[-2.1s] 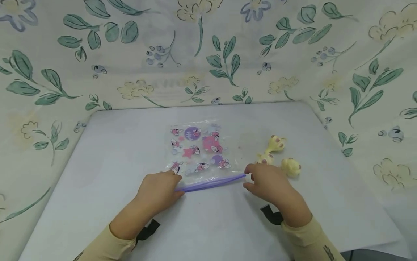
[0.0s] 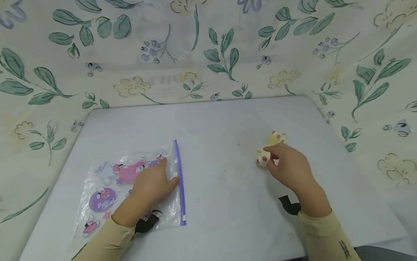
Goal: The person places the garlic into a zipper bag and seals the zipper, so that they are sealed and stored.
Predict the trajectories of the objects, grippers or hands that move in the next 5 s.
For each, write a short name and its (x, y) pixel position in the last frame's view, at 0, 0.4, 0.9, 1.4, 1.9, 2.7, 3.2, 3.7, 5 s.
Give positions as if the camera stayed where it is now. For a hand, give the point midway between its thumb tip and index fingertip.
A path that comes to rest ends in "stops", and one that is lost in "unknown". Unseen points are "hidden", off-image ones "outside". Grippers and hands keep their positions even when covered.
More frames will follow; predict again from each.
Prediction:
clear cartoon-printed bag with purple zipper: (132, 190) (132, 187) (133, 187) (129, 186) (143, 177) (148, 173) (150, 172) stops
left hand: (162, 170) (169, 169) (169, 166) (165, 187) (165, 180) (166, 187) (163, 186) (164, 184) (162, 182)
right hand: (256, 156) (252, 155) (217, 175) (183, 191) (182, 189) (187, 185) (188, 184) (198, 174) (272, 147)

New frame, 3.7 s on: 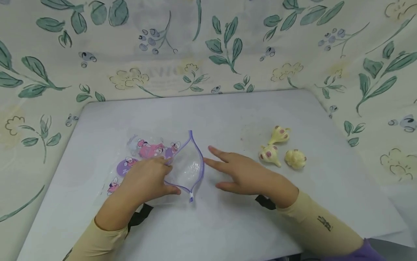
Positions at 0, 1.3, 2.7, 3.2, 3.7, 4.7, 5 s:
pale yellow garlic bulb with purple spots: (295, 159) (295, 159) (294, 160) (294, 162) (297, 165) stops
right hand: (202, 171) (276, 143) (281, 150) (278, 153) (278, 157) stops

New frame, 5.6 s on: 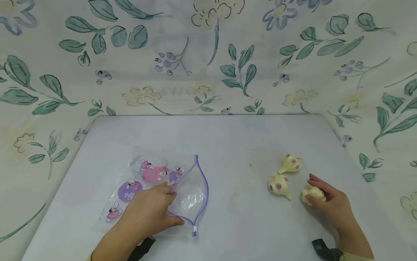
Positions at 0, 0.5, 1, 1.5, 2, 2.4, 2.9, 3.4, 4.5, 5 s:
pale yellow garlic bulb with purple spots: (313, 195) (313, 188) (251, 178) (237, 180) (231, 186) (223, 193) (221, 194) (210, 207) (196, 202) (196, 202)
right hand: (294, 186) (295, 178) (234, 174) (221, 175) (214, 180) (207, 189) (205, 190) (196, 205) (209, 183) (241, 158)

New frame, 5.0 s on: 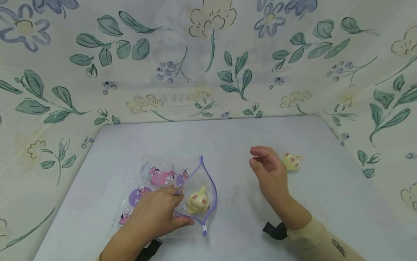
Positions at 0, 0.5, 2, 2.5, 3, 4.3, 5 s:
right hand: (239, 156) (285, 136) (299, 159) (298, 158) (295, 162) (288, 167) (287, 167)

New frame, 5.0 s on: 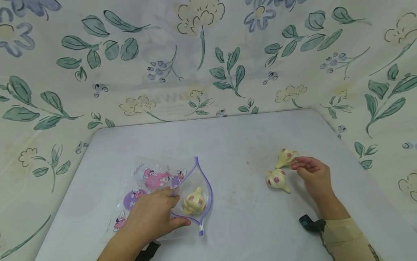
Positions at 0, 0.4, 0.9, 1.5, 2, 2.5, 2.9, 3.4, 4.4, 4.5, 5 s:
pale yellow garlic bulb with purple spots: (277, 179) (277, 179) (277, 179) (275, 178) (277, 172) (276, 170) (265, 168) (249, 170) (224, 176) (222, 177) (210, 179)
right hand: (283, 163) (280, 163) (269, 167) (264, 175) (269, 170) (267, 168) (257, 168) (241, 169) (217, 173) (215, 173) (202, 176)

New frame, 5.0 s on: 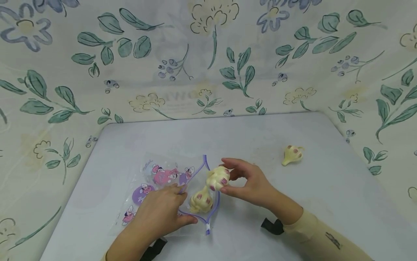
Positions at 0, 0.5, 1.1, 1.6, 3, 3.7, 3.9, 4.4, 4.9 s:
clear cartoon-printed bag with purple zipper: (166, 190) (164, 190) (165, 188) (165, 189) (172, 175) (172, 171) (158, 165) (159, 167) (174, 174)
pale yellow garlic bulb with purple spots: (201, 201) (201, 201) (201, 201) (201, 201) (191, 179) (187, 175) (174, 168) (176, 168) (186, 175)
pale yellow garlic bulb with purple spots: (218, 178) (209, 184) (210, 183) (210, 183) (192, 156) (180, 152) (167, 146) (170, 147) (178, 160)
left hand: (182, 208) (181, 207) (182, 206) (182, 206) (168, 187) (161, 185) (147, 179) (149, 179) (163, 183)
right hand: (211, 175) (204, 177) (219, 176) (246, 162) (283, 144) (285, 145) (284, 145) (283, 145) (275, 146)

